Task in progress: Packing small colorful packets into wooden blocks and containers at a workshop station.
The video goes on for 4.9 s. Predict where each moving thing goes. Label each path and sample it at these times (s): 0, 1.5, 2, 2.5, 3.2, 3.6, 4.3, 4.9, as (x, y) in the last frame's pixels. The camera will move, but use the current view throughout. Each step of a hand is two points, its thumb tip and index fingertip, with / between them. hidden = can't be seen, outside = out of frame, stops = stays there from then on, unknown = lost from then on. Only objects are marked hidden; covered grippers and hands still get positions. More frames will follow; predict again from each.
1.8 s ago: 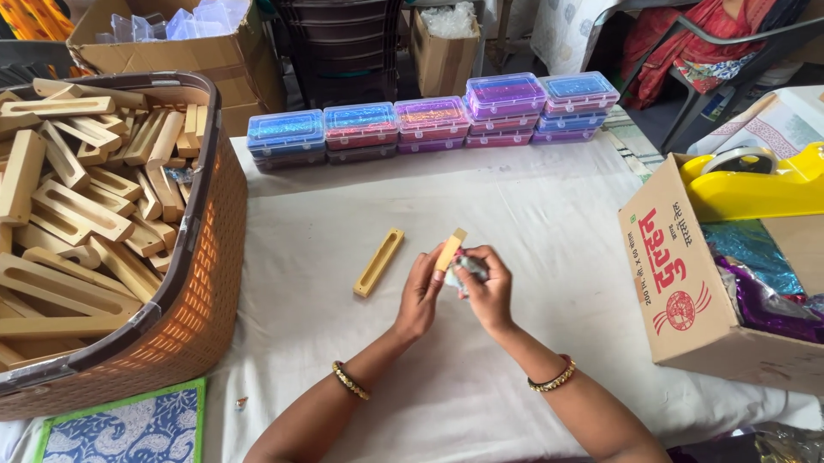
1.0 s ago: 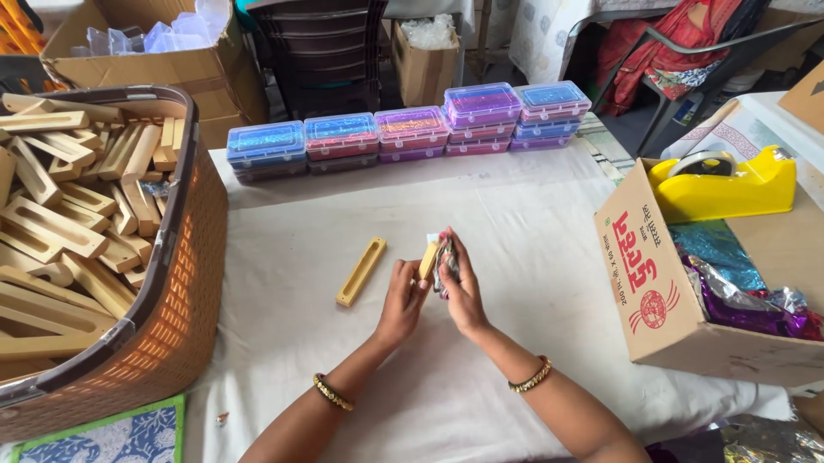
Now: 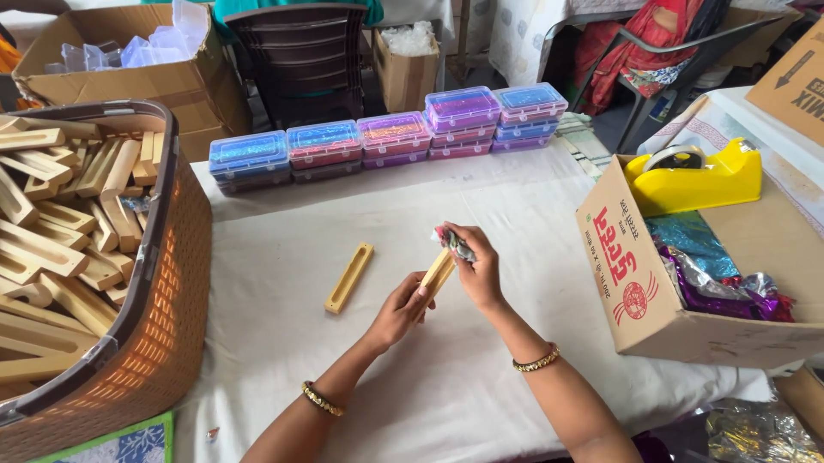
slotted wooden block: (436, 274) (408, 267) (409, 277) (409, 259) (421, 263) (416, 270) (397, 285) (397, 285)
slotted wooden block: (349, 278) (349, 278) (349, 278) (349, 278) (349, 278) (349, 278) (339, 274) (369, 261)
floral cloth rag: (456, 243) (427, 270) (423, 266) (430, 261) (458, 245) (729, 240) (658, 328) (670, 310)
left hand: (424, 286)/(434, 279) (398, 268)/(412, 268) (407, 275)/(417, 273) (409, 271)/(415, 266) (416, 281)/(414, 265) (413, 283)/(413, 275) (384, 281)/(382, 267) (375, 279)/(369, 262)
right hand: (451, 249)/(446, 225) (431, 272)/(419, 266) (433, 263)/(408, 256) (425, 270)/(434, 235) (454, 248)/(459, 220) (781, 250)/(779, 216) (684, 328)/(675, 309) (583, 260)/(588, 227)

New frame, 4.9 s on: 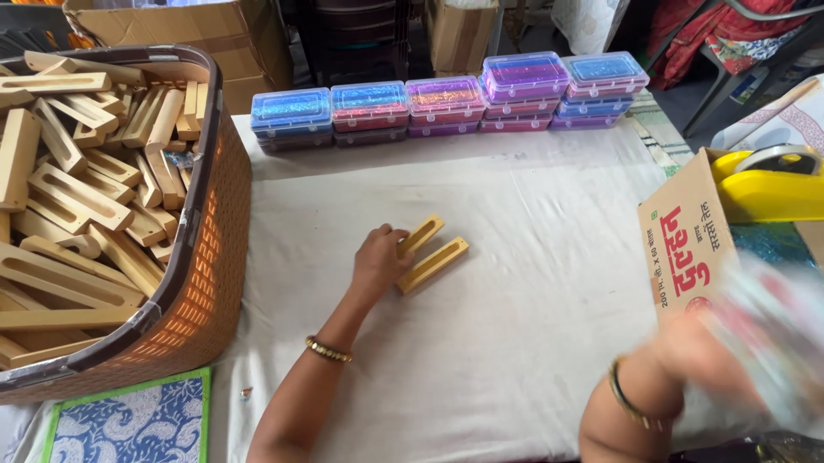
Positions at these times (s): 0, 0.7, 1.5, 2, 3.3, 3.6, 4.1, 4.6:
slotted wooden block: (433, 265) (433, 266) (435, 269) (439, 269) (438, 266) (437, 267) (433, 260) (422, 218)
slotted wooden block: (416, 239) (426, 253) (434, 255) (441, 255) (437, 256) (436, 256) (433, 250) (422, 209)
floral cloth rag: (770, 337) (515, 227) stops
left hand: (410, 252)/(405, 234) (415, 284)/(413, 245) (404, 277)/(404, 248) (404, 263)/(402, 249) (401, 272)/(401, 253) (401, 271)/(402, 253) (398, 259)/(399, 243) (392, 223)/(390, 206)
right hand: (662, 264)/(673, 228) (453, 281)/(447, 231) (462, 272)/(462, 243) (473, 260)/(476, 249) (472, 265)/(467, 247) (472, 265)/(467, 247) (468, 257)/(463, 241) (456, 217)/(448, 201)

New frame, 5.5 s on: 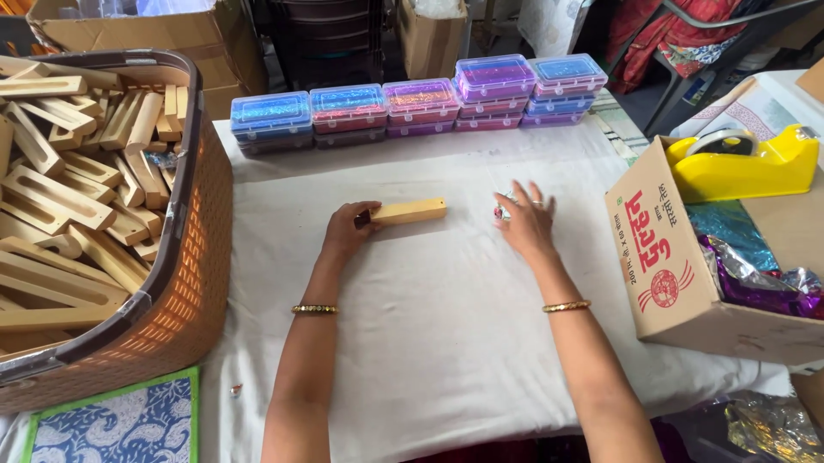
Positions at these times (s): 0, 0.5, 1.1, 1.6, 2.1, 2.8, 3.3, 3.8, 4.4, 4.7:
left hand: (381, 228)/(378, 205) (380, 225)/(377, 206) (380, 225)/(377, 205) (373, 228)/(375, 198) (363, 229)/(372, 198) (382, 221)/(379, 203) (379, 220)/(379, 201) (305, 193)/(304, 133) (146, 147)/(144, 112) (201, 142)/(183, 118)
right hand: (501, 225)/(495, 198) (441, 215)/(433, 194) (442, 215)/(432, 193) (644, 266)/(650, 223) (823, 381)/outside (438, 210)/(431, 188) (437, 211)/(430, 189) (425, 220)/(417, 194) (443, 213)/(423, 197) (440, 220)/(427, 202)

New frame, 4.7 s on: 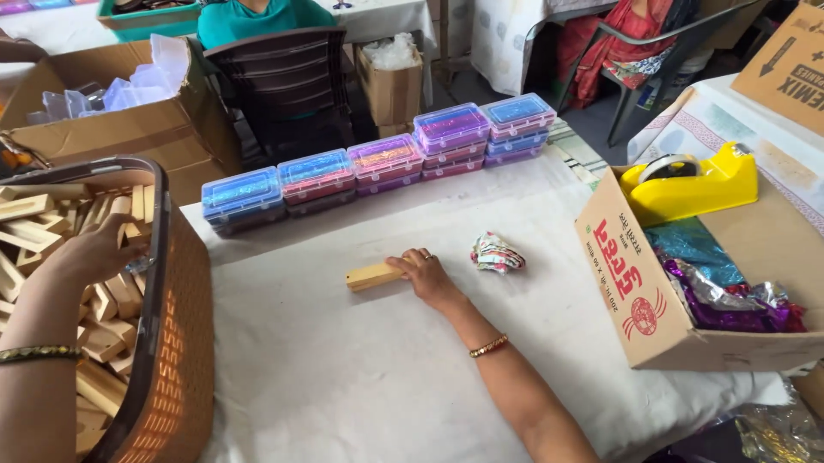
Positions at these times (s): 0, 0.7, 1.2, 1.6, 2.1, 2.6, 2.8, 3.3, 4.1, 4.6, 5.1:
floral cloth rag: (497, 253) (497, 253) (497, 253) (497, 253) (497, 253) (497, 253) (497, 253) (497, 253) (497, 253) (497, 253) (474, 246)
left hand: (148, 241)/(127, 219) (123, 271)/(120, 237) (140, 263)/(116, 228) (335, 297)/(327, 259) (336, 285)/(338, 266) (337, 286)/(337, 269) (339, 287)/(336, 270) (338, 286)/(335, 269) (340, 285)/(335, 269) (348, 286)/(333, 258) (345, 283)/(338, 265)
right hand: (404, 273)/(387, 259) (393, 274)/(376, 260) (395, 275)/(376, 262) (401, 272)/(388, 250) (404, 269)/(393, 246) (404, 266)/(390, 247) (403, 266)/(390, 246) (403, 263)/(388, 245) (403, 263)/(388, 244) (424, 253)/(400, 227) (480, 257)/(464, 239)

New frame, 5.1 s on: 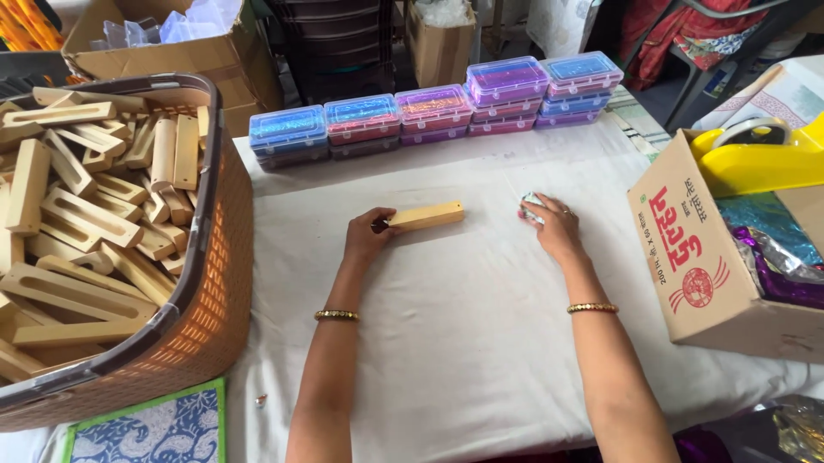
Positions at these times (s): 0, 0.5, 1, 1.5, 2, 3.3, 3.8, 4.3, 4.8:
slotted wooden block: (426, 213) (444, 204) (421, 211) stops
floral cloth rag: (532, 208) (399, 218) (511, 202) (511, 202) (511, 202) (511, 202) (513, 249) (516, 270) (502, 269)
left hand: (399, 228)/(394, 210) (393, 227)/(387, 214) (397, 230)/(390, 213) (395, 230)/(389, 213) (392, 228)/(388, 211) (395, 211)/(386, 191) (495, 272)/(500, 266) (511, 290)/(514, 280) (489, 266)/(492, 236)
right hand: (536, 221)/(522, 200) (417, 218)/(396, 202) (469, 212)/(459, 181) (457, 214)/(446, 196) (452, 214)/(445, 195) (519, 206)/(512, 183) (517, 239)/(502, 219) (526, 253)/(524, 238) (514, 284)/(509, 274)

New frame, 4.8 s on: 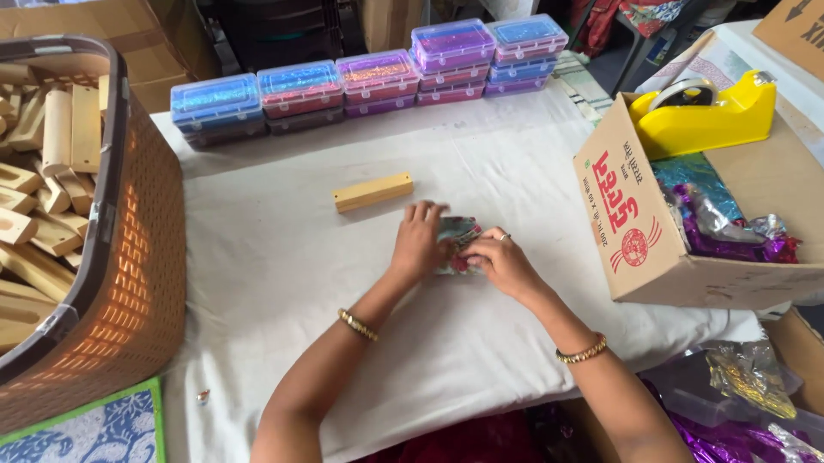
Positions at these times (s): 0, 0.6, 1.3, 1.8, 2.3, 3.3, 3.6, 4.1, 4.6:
floral cloth rag: (458, 246) (466, 259) (554, 200) (588, 228) stops
cardboard box with red lettering: (688, 206) (688, 206) (688, 206) (688, 206) (705, 199) (728, 187) stops
left hand: (446, 243)/(447, 212) (452, 272)/(460, 263) (454, 268)/(461, 232) (452, 288)/(460, 259) (560, 301)/(584, 256) (497, 327)/(517, 279) (516, 342)/(540, 300) (506, 342)/(530, 303) (495, 330)/(523, 294)
right hand: (471, 260)/(466, 250) (484, 256)/(479, 254) (559, 212)/(561, 204) (654, 253)/(690, 236) (768, 234)/outside (740, 392)/(748, 354) (721, 395)/(715, 376) (738, 375)/(790, 340) (756, 381)/(773, 363)

